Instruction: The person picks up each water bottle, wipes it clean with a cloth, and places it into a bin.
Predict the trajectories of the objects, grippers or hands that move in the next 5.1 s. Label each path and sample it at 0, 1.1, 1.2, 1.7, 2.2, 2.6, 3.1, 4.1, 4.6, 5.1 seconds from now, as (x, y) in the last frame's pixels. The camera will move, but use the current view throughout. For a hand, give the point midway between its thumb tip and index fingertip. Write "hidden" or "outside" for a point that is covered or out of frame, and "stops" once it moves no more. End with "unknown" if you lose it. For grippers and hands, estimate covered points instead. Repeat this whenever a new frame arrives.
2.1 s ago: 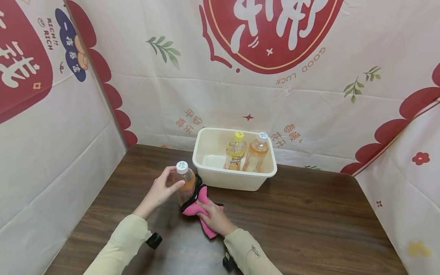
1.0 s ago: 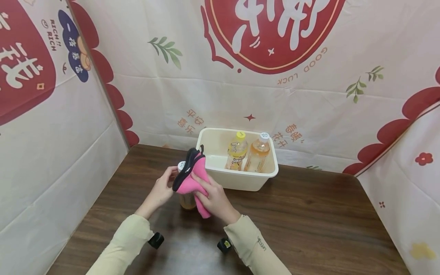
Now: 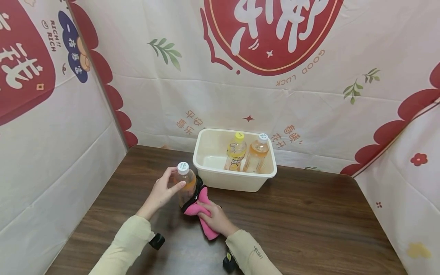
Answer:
white-capped bottle of amber drink: (186, 187) (185, 193) (185, 193) (184, 200) (184, 197) (185, 191) (185, 192) (183, 201) (184, 192) (185, 192)
pink cloth with black trim: (201, 207) (206, 211) (206, 209) (194, 183) (196, 189) (198, 207) (198, 213) (189, 182) (196, 196) (198, 214)
right hand: (204, 208) (212, 214) (212, 211) (201, 187) (200, 192) (201, 209) (201, 215) (194, 187) (200, 199) (201, 216)

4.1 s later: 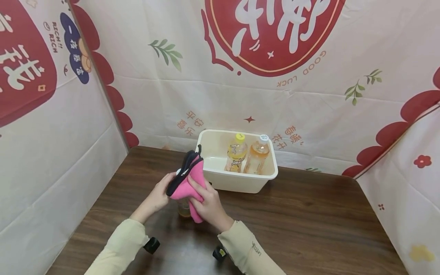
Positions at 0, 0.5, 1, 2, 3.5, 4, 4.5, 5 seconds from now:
white-capped bottle of amber drink: (184, 202) (184, 194) (185, 193) (184, 200) (183, 194) (182, 195) (182, 202) (182, 195)
pink cloth with black trim: (189, 183) (197, 197) (198, 215) (192, 185) (203, 213) (207, 193) (189, 185) (195, 197)
right hand: (195, 188) (201, 200) (201, 217) (198, 189) (207, 214) (212, 195) (194, 189) (198, 200)

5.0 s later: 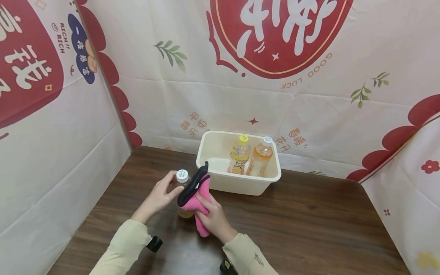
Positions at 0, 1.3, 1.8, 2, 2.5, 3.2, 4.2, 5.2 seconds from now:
pink cloth with black trim: (197, 199) (196, 197) (195, 190) (198, 195) (199, 214) (198, 200) (201, 207) (204, 215)
left hand: (190, 181) (191, 181) (190, 181) (190, 182) (191, 181) (190, 181) (193, 182) (199, 181)
right hand: (201, 202) (201, 199) (201, 193) (202, 197) (203, 216) (202, 201) (204, 208) (208, 217)

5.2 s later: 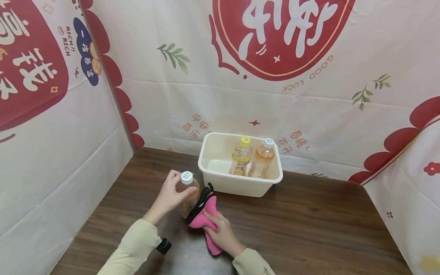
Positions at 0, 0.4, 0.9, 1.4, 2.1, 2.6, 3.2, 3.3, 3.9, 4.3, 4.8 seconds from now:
pink cloth with black trim: (206, 216) (213, 209) (204, 190) (195, 190) (201, 209) (202, 217) (198, 198) (196, 191) (198, 196) (201, 211) (201, 218)
left hand: (201, 182) (196, 184) (193, 184) stops
right hand: (210, 218) (218, 211) (209, 193) (200, 195) (204, 211) (205, 220) (202, 201) (200, 197) (201, 201) (203, 213) (204, 221)

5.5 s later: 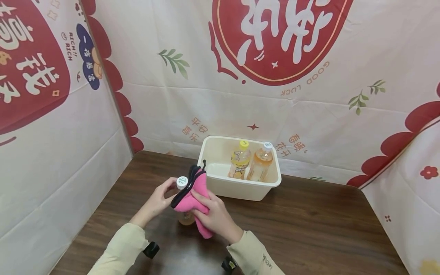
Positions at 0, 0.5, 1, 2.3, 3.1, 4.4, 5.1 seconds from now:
pink cloth with black trim: (194, 198) (197, 205) (200, 223) (285, 236) (287, 233) stops
right hand: (197, 201) (199, 208) (203, 225) (286, 236) (282, 232) (297, 196) (282, 185)

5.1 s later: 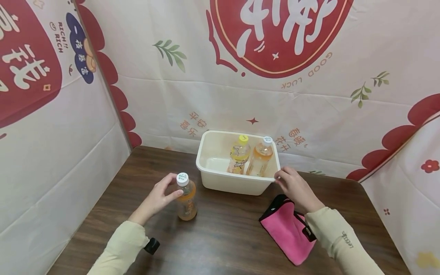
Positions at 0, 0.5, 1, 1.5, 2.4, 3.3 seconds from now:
white-capped bottle of amber drink: (186, 198) (188, 194) (190, 159) (204, 131) (215, 151) (215, 153)
left hand: (190, 185) (193, 178) (190, 140) (207, 115) (224, 138) (224, 140)

